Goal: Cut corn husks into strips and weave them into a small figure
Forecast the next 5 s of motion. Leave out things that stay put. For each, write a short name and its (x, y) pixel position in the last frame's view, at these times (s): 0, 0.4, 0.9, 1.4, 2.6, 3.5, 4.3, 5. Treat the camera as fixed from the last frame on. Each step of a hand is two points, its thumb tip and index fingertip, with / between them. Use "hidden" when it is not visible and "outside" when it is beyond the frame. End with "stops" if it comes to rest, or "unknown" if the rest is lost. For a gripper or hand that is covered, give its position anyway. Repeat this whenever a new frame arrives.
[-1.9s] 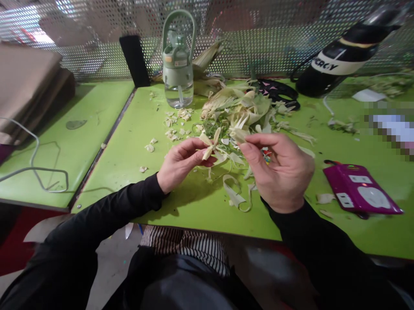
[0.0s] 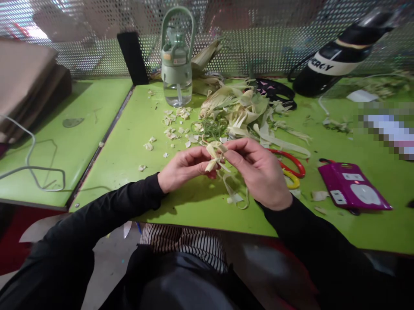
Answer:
small woven corn husk figure: (215, 156) (216, 153) (215, 151) (214, 154) (216, 152) (215, 154) (209, 165) (212, 154)
left hand: (217, 166)/(214, 166) (217, 161)/(212, 159) (215, 156)/(210, 158) (219, 163)/(211, 160) (217, 153)/(211, 152) (214, 161)/(214, 154) (208, 162)/(207, 166) (207, 154)/(200, 156)
right hand: (224, 153)/(223, 152) (225, 155)/(225, 153) (230, 150)/(229, 149) (222, 157)/(219, 157) (225, 154)/(223, 152) (220, 157)/(220, 158) (211, 173)/(213, 175) (219, 165)/(221, 165)

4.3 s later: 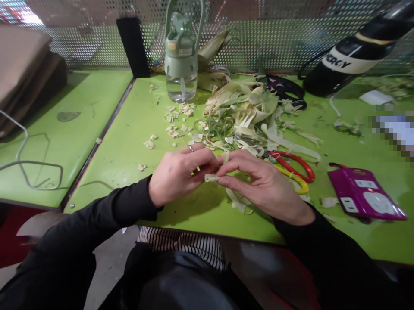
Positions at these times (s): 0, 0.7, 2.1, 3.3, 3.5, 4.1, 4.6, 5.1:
small woven corn husk figure: (215, 169) (219, 157) (222, 163) (219, 171) (218, 170) (218, 169) (216, 171) (217, 162)
left hand: (214, 165)/(213, 169) (213, 157)/(206, 159) (222, 171)/(214, 160) (227, 179)/(217, 178) (228, 178)/(220, 172) (220, 168)/(214, 168) (221, 170)/(212, 164) (225, 164)/(208, 160)
right hand: (217, 177)/(219, 179) (227, 169)/(228, 169) (228, 166)/(226, 165) (224, 173)/(218, 167) (223, 167)/(224, 170) (223, 165)/(221, 168) (219, 163)/(219, 166) (219, 163)/(222, 162)

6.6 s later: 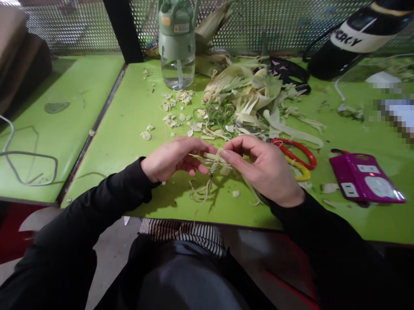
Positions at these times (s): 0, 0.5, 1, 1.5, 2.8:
small woven corn husk figure: (215, 161) (220, 169) (221, 157) (217, 156) (217, 174)
left hand: (209, 145)/(213, 153) (225, 169)/(215, 166) (227, 161)/(223, 150) (236, 168)/(217, 150) (220, 170)/(216, 167)
right hand: (220, 151)/(224, 156) (220, 161)/(214, 160) (228, 151)/(226, 152) (226, 150)/(226, 151) (224, 165)/(221, 167)

